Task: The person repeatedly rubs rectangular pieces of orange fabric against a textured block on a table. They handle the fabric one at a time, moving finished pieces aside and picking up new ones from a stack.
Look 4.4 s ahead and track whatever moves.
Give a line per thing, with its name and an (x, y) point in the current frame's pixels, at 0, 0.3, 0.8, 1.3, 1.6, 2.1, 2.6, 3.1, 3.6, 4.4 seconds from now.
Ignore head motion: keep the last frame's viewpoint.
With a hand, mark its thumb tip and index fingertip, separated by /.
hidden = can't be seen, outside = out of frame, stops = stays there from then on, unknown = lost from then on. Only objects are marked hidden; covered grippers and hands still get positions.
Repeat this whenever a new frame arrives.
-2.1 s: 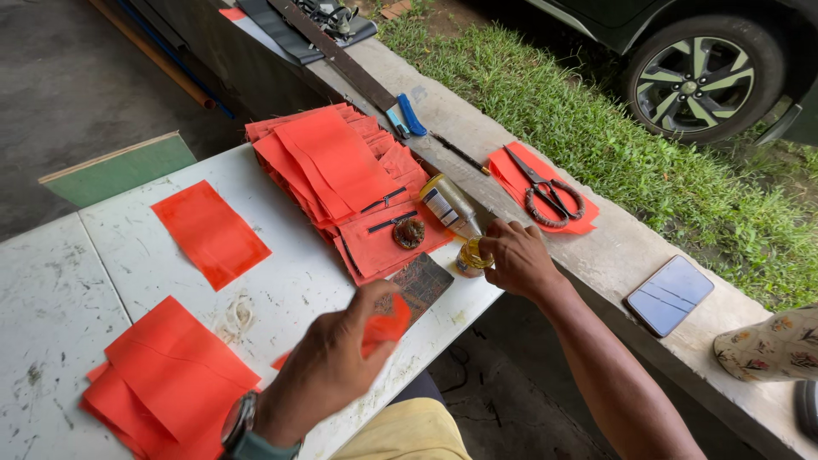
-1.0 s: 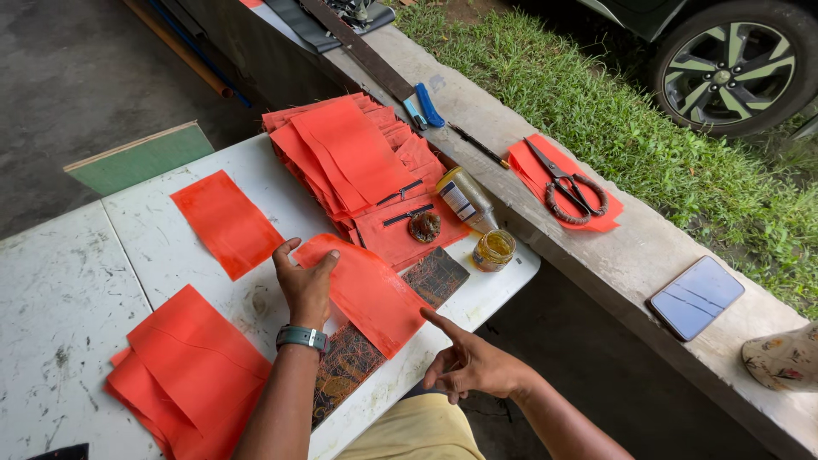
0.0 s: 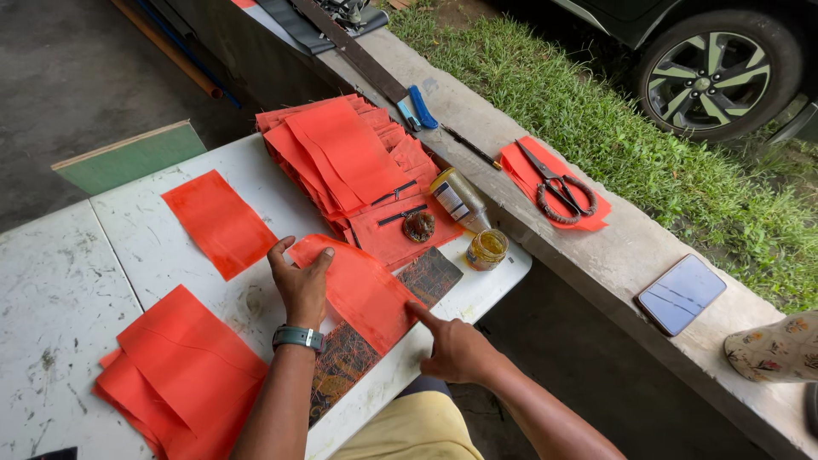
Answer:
orange fabric rectangle: (359, 291) (360, 290) (353, 294) (355, 293) (278, 280) (180, 267) (124, 242) (119, 248) (116, 242) (136, 241)
orange fabric rectangle: (220, 224) (220, 224) (220, 224) (220, 224) (220, 224) (220, 224) (220, 224) (220, 224) (223, 214) (272, 204)
left hand: (329, 249)/(294, 238) (328, 250)/(294, 238) (323, 249)/(287, 237) (329, 260)/(289, 236) (239, 262)/(184, 240) (144, 236)/(87, 218) (141, 228)/(48, 208) (146, 253)/(42, 192) (247, 228)/(225, 206) (177, 259)/(139, 230)
right hand: (422, 381)/(402, 309) (443, 363)/(418, 311) (425, 384)/(392, 324) (424, 348)/(417, 299) (424, 335)/(412, 263) (423, 338)/(411, 270) (423, 338)/(410, 276) stops

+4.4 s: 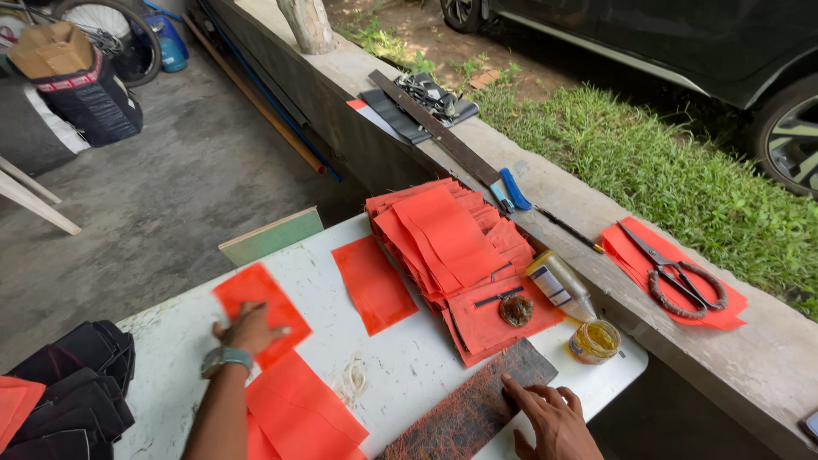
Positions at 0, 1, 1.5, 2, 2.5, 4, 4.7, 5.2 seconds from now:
orange fabric rectangle: (262, 313) (274, 328) (308, 298) (331, 311) (327, 319) stops
orange fabric rectangle: (304, 410) (304, 410) (304, 410) (304, 410) (304, 424) (479, 427) (466, 435) (471, 434)
left hand: (289, 329)/(262, 300) (304, 344)/(289, 329) (312, 309)/(302, 292) (332, 319)/(312, 286) (269, 390)/(257, 383) (431, 452)/(393, 394) outside/(398, 399) outside/(416, 420)
right hand: (523, 438)/(507, 369) (517, 439)/(504, 367) (523, 443)/(509, 371) (521, 441)/(506, 376) (513, 437)/(510, 374) (599, 378)/(601, 310) (663, 382)/(610, 339) outside/(543, 407)

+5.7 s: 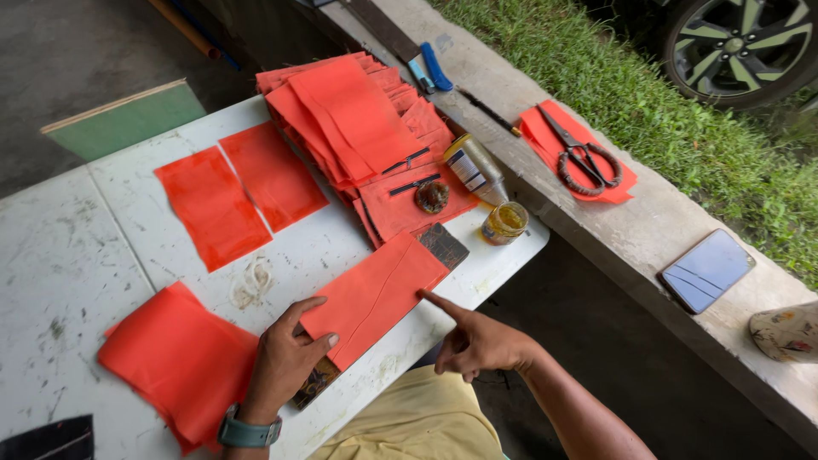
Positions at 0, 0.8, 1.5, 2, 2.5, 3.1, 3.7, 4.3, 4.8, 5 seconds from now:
orange fabric rectangle: (372, 300) (375, 298) (377, 293) (377, 299) (380, 293) (380, 291) (385, 287) (381, 291) stops
left hand: (336, 334)/(323, 296) (336, 335)/(320, 292) (338, 332)/(321, 293) (337, 328)/(328, 294) (337, 326)/(331, 292) (336, 327)/(327, 290) (338, 326)/(322, 278) stops
right hand: (458, 364)/(426, 288) (461, 335)/(436, 270) (466, 318)/(438, 258) (533, 251)/(497, 218) (556, 309)/(519, 250) (424, 389)/(382, 317) (404, 401)/(354, 336) (410, 381)/(362, 338) (437, 351)/(408, 306) (458, 308)/(447, 278)

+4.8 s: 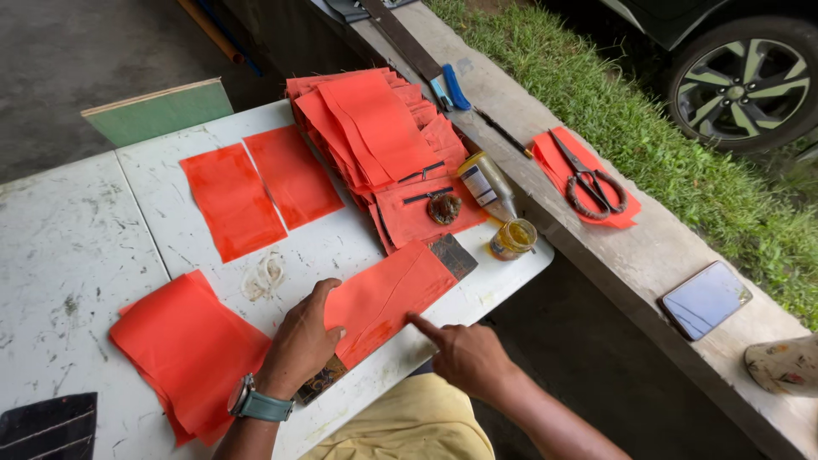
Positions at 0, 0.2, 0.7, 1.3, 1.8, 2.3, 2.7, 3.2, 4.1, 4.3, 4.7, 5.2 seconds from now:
orange fabric rectangle: (387, 303) (388, 297) (382, 302) (382, 299) (386, 295) (387, 302) (385, 300) (385, 298) (418, 275) (393, 257) (373, 254) (375, 256)
left hand: (343, 327)/(332, 276) (345, 325)/(334, 278) (342, 332)/(329, 287) (340, 329)/(327, 284) (343, 324)/(331, 278) (343, 325)/(335, 267) (406, 270)/(389, 253) (404, 257)/(392, 248) (382, 234)/(380, 234) (357, 237)/(354, 241) (339, 233)/(338, 232) (341, 235)/(337, 235)
right hand: (440, 358)/(415, 311) (465, 315)/(456, 285) (534, 271)/(520, 247) (462, 375)/(413, 310) (408, 417)/(352, 338) (486, 295)/(479, 251) (529, 268)/(497, 235) (567, 279)/(536, 245) (539, 252)/(475, 227) (516, 279)/(494, 227) (477, 341)/(445, 284) (442, 366)/(420, 298)

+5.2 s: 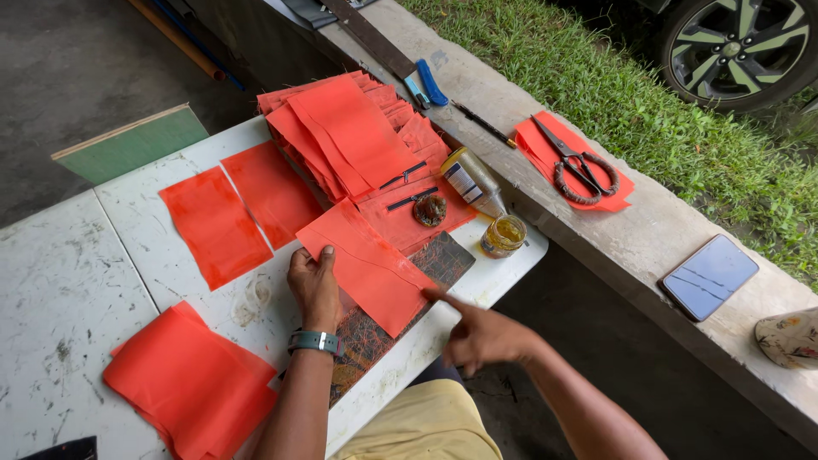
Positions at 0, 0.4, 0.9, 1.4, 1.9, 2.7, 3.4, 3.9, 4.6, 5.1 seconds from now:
orange fabric rectangle: (367, 268) (367, 269) (371, 276) (372, 289) (369, 280) (376, 312) (365, 317) stops
left hand: (329, 251)/(326, 251) (331, 235)/(302, 226) (329, 238)/(297, 202) (319, 251)/(333, 244) (334, 272)/(354, 262) (338, 351)/(330, 332) (333, 354)/(329, 332) (329, 370)/(301, 329) stops
right hand: (441, 379)/(415, 308) (434, 369)/(409, 303) (440, 378)/(402, 325) (458, 342)/(427, 296) (466, 300)/(473, 226) (431, 282)/(443, 212) (535, 261)/(493, 241) (554, 300)/(527, 251) (456, 371)/(430, 299) (397, 455)/(334, 383)

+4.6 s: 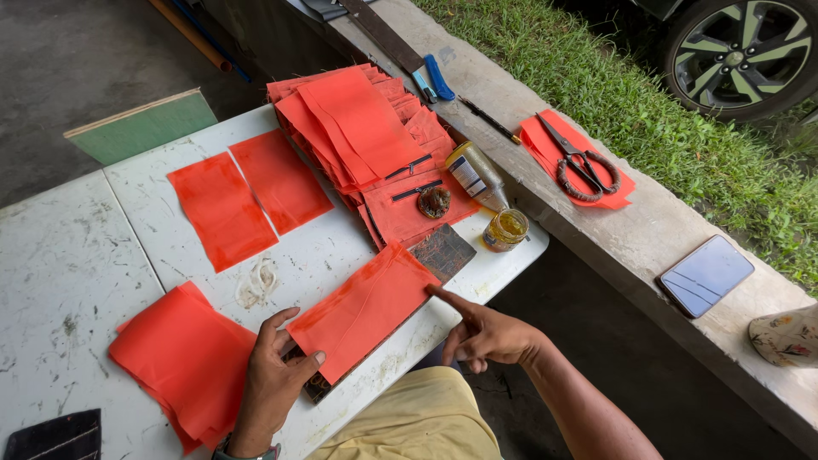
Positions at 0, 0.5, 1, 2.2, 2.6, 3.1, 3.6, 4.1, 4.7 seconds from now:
left hand: (322, 355)/(299, 311) (327, 353)/(302, 307) (333, 357)/(304, 313) (325, 334)/(291, 295) (326, 331)/(294, 297) (325, 333)/(295, 295) (331, 330)/(300, 293) (333, 330)/(306, 300) (337, 330)/(308, 297)
right hand: (456, 356)/(432, 288) (396, 434)/(337, 363) (449, 345)/(419, 287) (472, 368)/(433, 298) (438, 389)/(395, 315) (425, 371)/(393, 305) (397, 408)/(351, 356) (518, 253)/(513, 236) (513, 251)/(508, 233)

